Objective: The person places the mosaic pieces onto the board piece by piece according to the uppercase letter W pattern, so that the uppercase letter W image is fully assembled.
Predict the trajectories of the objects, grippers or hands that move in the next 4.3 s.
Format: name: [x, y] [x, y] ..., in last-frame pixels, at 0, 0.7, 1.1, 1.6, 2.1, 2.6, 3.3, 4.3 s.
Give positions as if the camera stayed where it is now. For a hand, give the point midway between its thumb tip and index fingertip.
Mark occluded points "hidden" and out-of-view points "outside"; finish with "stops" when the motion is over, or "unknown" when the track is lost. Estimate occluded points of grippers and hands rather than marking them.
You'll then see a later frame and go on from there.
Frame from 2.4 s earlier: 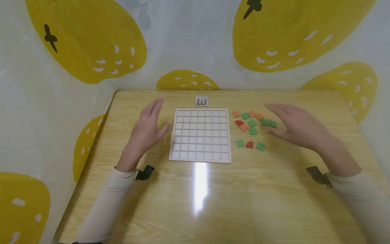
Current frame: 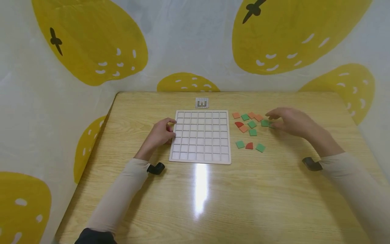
green square tile: [265, 123] [264, 124] [264, 125] [264, 125] [264, 126] [264, 126] [264, 126] [252, 124]
right hand: [274, 121] [271, 125] [270, 126] [269, 127] [269, 127] [270, 127] [269, 127] [258, 125]

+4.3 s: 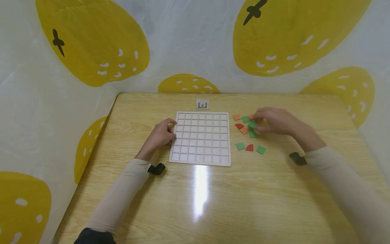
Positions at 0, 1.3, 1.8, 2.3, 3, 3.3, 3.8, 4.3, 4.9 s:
green square tile: [252, 125] [234, 124] [226, 125] [220, 126] [216, 128] stops
right hand: [259, 126] [240, 125] [231, 126] [225, 128] [221, 129] [221, 130] [230, 126] [243, 128] [251, 133]

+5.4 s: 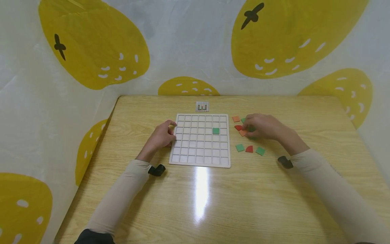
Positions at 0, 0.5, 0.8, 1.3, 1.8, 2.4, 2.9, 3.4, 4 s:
orange square tile: [243, 133] [243, 134] [242, 134] [242, 135] [242, 136] [242, 133] [240, 131] [237, 130] [231, 131]
right hand: [250, 134] [249, 135] [248, 136] [248, 137] [248, 138] [247, 135] [244, 132] [242, 132] [235, 133]

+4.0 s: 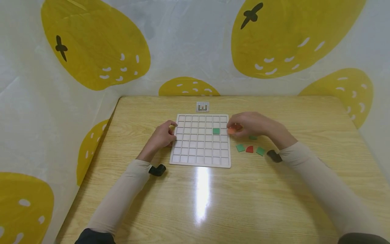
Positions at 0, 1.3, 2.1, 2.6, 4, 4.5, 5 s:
orange square tile: [231, 131] [218, 136] stops
right hand: [235, 133] [222, 137] [222, 138] [232, 135] [258, 139] stops

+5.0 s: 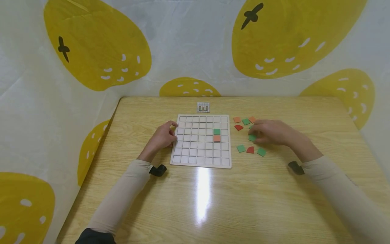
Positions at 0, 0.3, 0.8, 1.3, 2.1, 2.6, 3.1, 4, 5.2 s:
green square tile: [252, 138] [252, 138] [251, 136] [246, 133] [236, 133] [230, 136] [225, 138] [219, 143] [217, 145]
right hand: [258, 140] [257, 140] [256, 139] [251, 135] [241, 135] [234, 138] [229, 141] [224, 144] [228, 144]

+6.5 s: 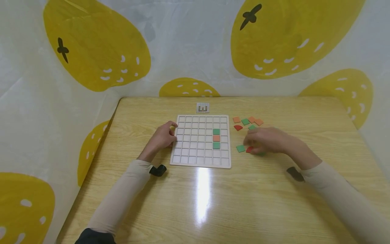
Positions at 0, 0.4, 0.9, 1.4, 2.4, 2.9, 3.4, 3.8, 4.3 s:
red quarter-circle tile: [249, 150] [248, 145] [247, 144] [247, 145] [245, 146] [246, 146] [246, 147] [244, 143] [237, 142]
right hand: [254, 150] [254, 147] [253, 145] [255, 145] [252, 149] [251, 149] [251, 148] [250, 146] [242, 145]

